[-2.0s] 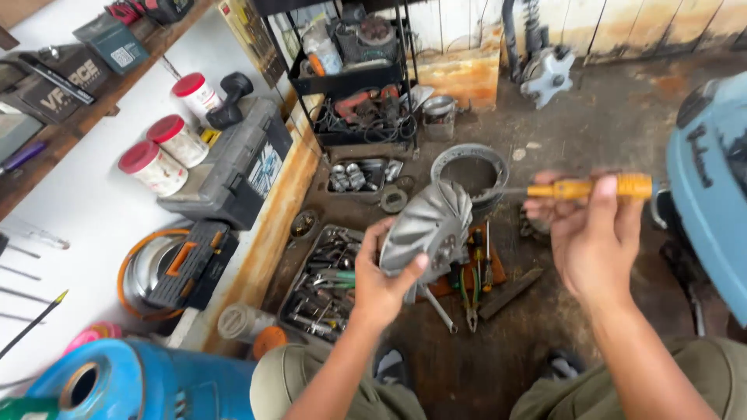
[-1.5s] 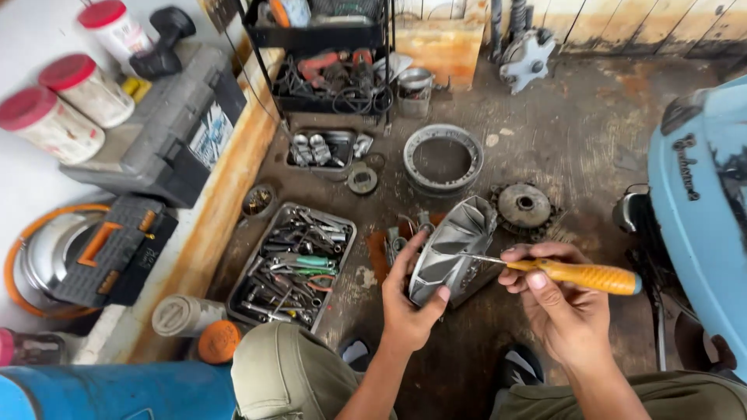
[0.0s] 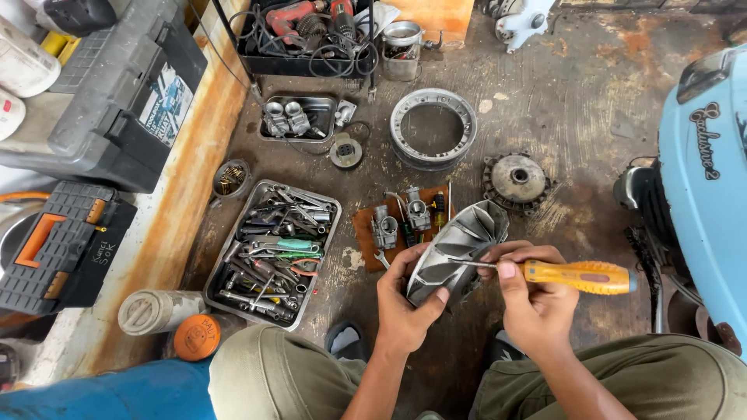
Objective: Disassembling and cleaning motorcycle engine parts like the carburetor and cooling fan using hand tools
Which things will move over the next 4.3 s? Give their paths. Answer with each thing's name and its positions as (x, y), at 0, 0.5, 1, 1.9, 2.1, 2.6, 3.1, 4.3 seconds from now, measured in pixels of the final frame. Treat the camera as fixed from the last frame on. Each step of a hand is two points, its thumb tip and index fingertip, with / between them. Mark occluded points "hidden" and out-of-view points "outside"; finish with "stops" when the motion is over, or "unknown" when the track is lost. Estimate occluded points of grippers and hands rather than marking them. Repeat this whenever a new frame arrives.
finned metal cooling fan: (458, 252) (455, 256) (452, 258) (440, 256) (439, 255) (439, 254) (443, 254) (443, 259)
orange-handled screwdriver: (544, 272) (511, 290) (507, 294) (502, 328) (505, 324) (495, 328) (490, 331) (509, 301)
left hand: (440, 298)/(430, 250) (438, 299)/(431, 252) (433, 302)/(426, 254) (431, 304)/(418, 254) stops
right hand: (502, 268)/(514, 263) (466, 289)/(472, 277) (461, 294)/(466, 279) (454, 317)/(457, 305) (458, 313)/(464, 297) (450, 314)/(451, 300) (447, 321)/(444, 305) (466, 291)/(467, 277)

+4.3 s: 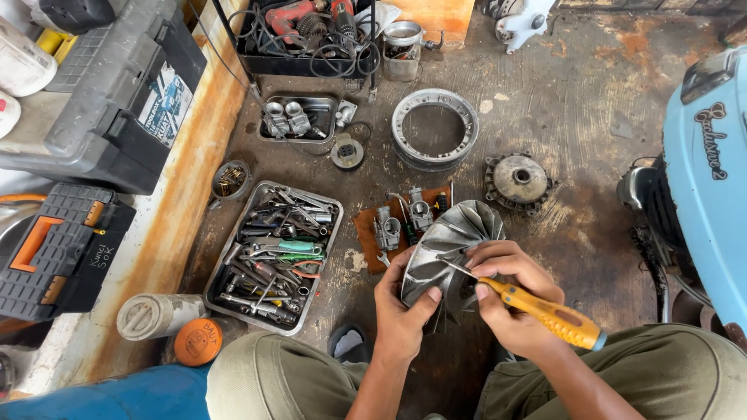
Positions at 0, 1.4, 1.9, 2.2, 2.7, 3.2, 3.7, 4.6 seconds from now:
orange-handled screwdriver: (521, 300) (502, 293) (513, 294) (510, 294) (526, 303) (520, 305) (517, 307) (562, 295)
right hand: (476, 290)/(478, 276) (463, 285)/(461, 269) (472, 285)/(473, 268) (466, 287)/(467, 271) (474, 285)/(479, 276) (471, 292)/(477, 279) (468, 294)/(471, 278) (513, 280)/(517, 267)

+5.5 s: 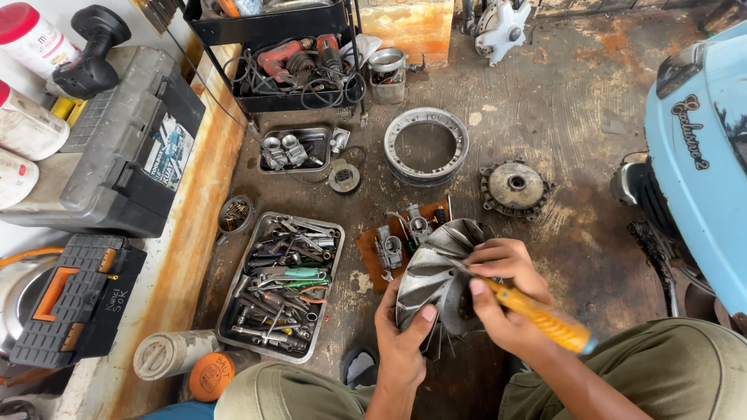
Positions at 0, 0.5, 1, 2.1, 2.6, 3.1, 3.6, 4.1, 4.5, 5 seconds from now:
finned metal cooling fan: (444, 280) (448, 282) (452, 286) (449, 286) (455, 289) (465, 290) (438, 270) stops
orange-handled screwdriver: (517, 302) (512, 300) (519, 306) (530, 305) (539, 260) (540, 260) (551, 338) (486, 353) (484, 351) (490, 343)
left hand: (434, 313)/(419, 276) (436, 314)/(424, 275) (439, 315)/(429, 279) (426, 316)/(417, 279) (411, 323)/(421, 281) (425, 325)/(448, 290) (375, 296)/(403, 286) (390, 295)/(418, 285) stops
right hand: (470, 284)/(476, 272) (466, 285)/(470, 271) (469, 285)/(475, 276) (479, 288)/(481, 272) (511, 240)/(515, 218) (509, 239)/(518, 214) (510, 307)/(507, 292) (439, 338)/(440, 326) (440, 344)/(435, 328) (449, 339)/(435, 324)

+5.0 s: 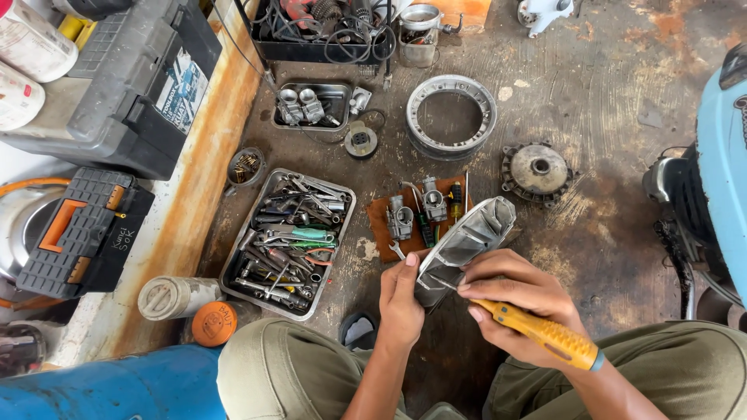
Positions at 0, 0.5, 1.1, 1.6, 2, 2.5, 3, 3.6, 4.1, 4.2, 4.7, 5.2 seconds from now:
orange-handled screwdriver: (517, 320) (517, 306) (525, 298) (527, 302) (525, 295) (525, 300) (525, 301) (530, 297) (578, 289) (570, 288) (535, 305) (553, 294)
left hand: (411, 259)/(439, 256) (410, 262)/(434, 259) (415, 263)/(437, 260) (416, 261)/(440, 259) (416, 262)/(443, 258) (414, 262)/(440, 261) (416, 262)/(445, 257) (416, 261)/(442, 258) (398, 265)/(421, 261) (394, 263)/(427, 257) (397, 267)/(425, 261) (411, 266)/(443, 263)
right hand: (471, 312)/(460, 295) (469, 303)/(476, 287) (475, 298)/(485, 286) (476, 300)/(483, 288) (476, 295)/(483, 284) (474, 299)/(485, 288) (474, 297)/(484, 288) (480, 294)/(488, 285) (526, 274)/(536, 266) (520, 272)/(527, 267) (481, 291)/(489, 277) (500, 286)/(505, 276)

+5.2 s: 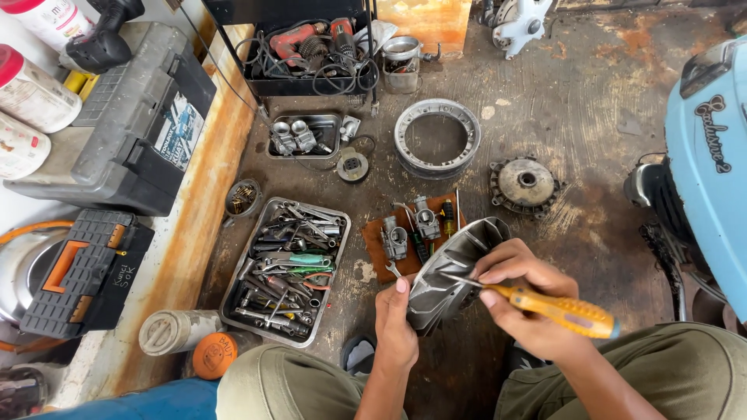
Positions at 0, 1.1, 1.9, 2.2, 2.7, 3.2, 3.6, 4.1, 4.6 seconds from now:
orange-handled screwdriver: (531, 301) (535, 297) (527, 296) (526, 295) (519, 294) (508, 294) (540, 286) (497, 296) (498, 294)
right hand: (482, 296)/(485, 287) (485, 293)/(489, 284) (480, 291)/(482, 283) (478, 290)/(479, 280) (475, 288)/(476, 278) (465, 292)/(467, 278) (491, 281)/(493, 271) (452, 288)/(455, 274) (454, 288)/(457, 275)

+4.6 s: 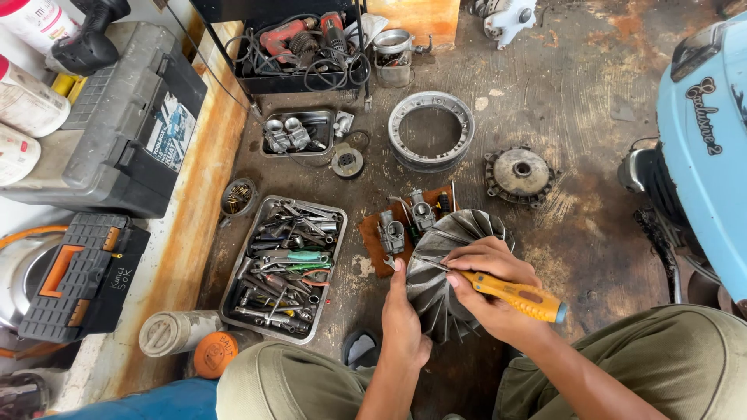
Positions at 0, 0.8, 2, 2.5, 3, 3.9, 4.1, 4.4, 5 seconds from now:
orange-handled screwdriver: (493, 286) (495, 294) (504, 290) (536, 283) (523, 286) (540, 291) (547, 295) (541, 293) (539, 287)
left hand: (395, 267)/(428, 264) (391, 270)/(424, 267) (391, 271)/(428, 268) (385, 272)/(424, 262) (388, 276)/(425, 268) (404, 292)/(429, 278) (412, 293)/(429, 275) stops
right hand: (449, 282)/(452, 268) (447, 290)/(451, 278) (457, 285)/(461, 270) (485, 266)/(498, 259) (473, 271)/(482, 262) (485, 274)/(496, 268) (496, 270)/(509, 268) (491, 273)/(504, 270) (487, 267)/(500, 267)

